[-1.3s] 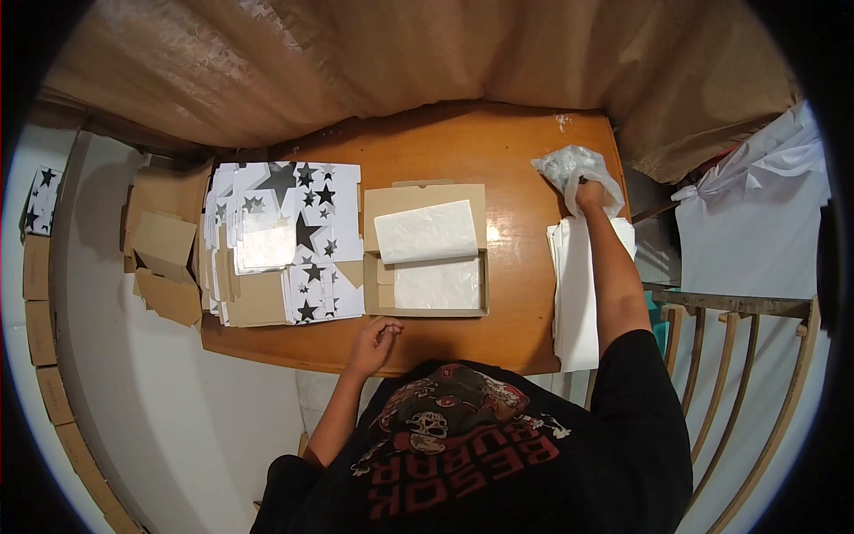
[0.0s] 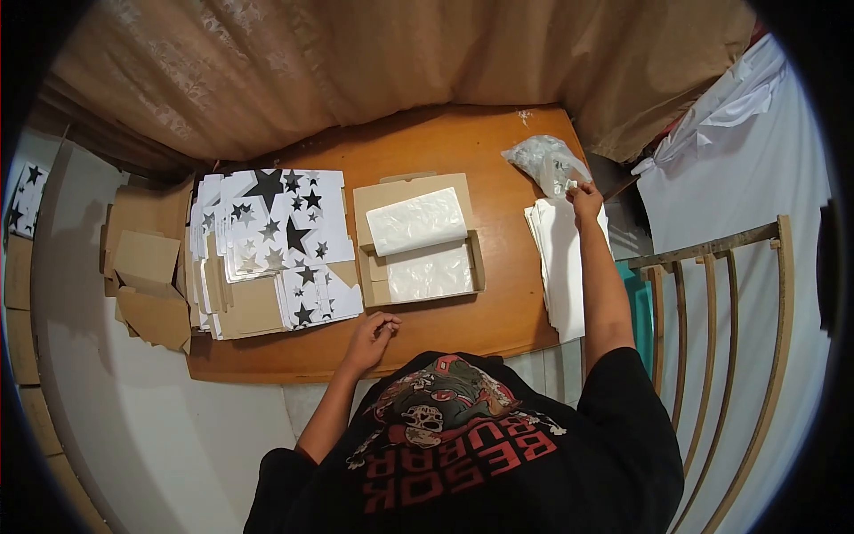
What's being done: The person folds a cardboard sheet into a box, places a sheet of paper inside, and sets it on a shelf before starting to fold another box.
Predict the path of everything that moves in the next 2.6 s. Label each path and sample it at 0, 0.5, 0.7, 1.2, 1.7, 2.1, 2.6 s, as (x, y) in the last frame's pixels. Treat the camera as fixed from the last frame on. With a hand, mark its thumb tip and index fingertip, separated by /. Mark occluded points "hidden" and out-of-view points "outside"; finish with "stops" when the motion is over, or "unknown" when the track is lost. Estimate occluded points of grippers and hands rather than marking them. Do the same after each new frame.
right hand: (570, 185)/(573, 180) (541, 167)/(542, 167) (536, 166)/(531, 170) (531, 159)/(534, 161) (518, 155)/(527, 155) (522, 155)/(527, 152) (528, 159)/(532, 158)

